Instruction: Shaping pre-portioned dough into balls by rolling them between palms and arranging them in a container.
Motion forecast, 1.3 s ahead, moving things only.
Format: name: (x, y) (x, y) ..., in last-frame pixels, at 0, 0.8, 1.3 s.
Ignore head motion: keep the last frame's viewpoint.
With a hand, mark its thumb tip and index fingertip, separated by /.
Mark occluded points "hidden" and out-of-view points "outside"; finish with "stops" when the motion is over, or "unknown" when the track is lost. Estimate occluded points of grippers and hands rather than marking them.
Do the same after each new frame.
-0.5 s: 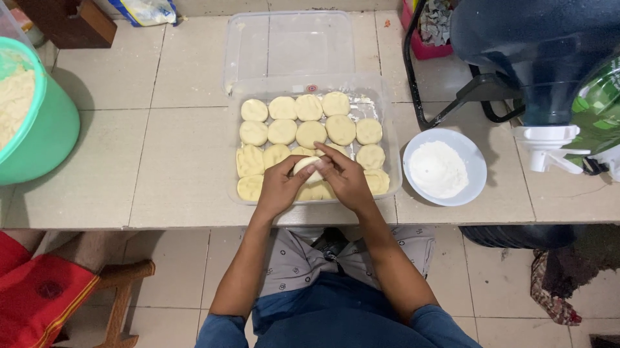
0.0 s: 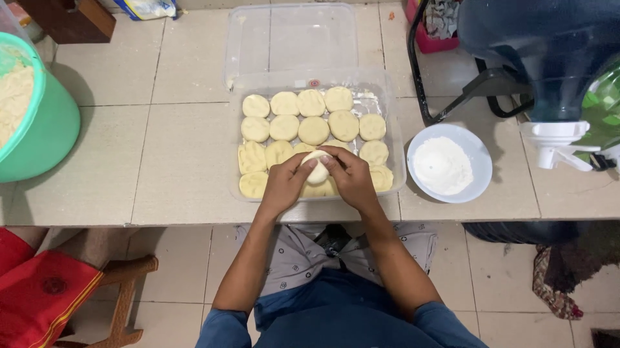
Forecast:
right hand: (322, 155)/(318, 147) (321, 159)/(315, 156) (320, 158)/(314, 163)

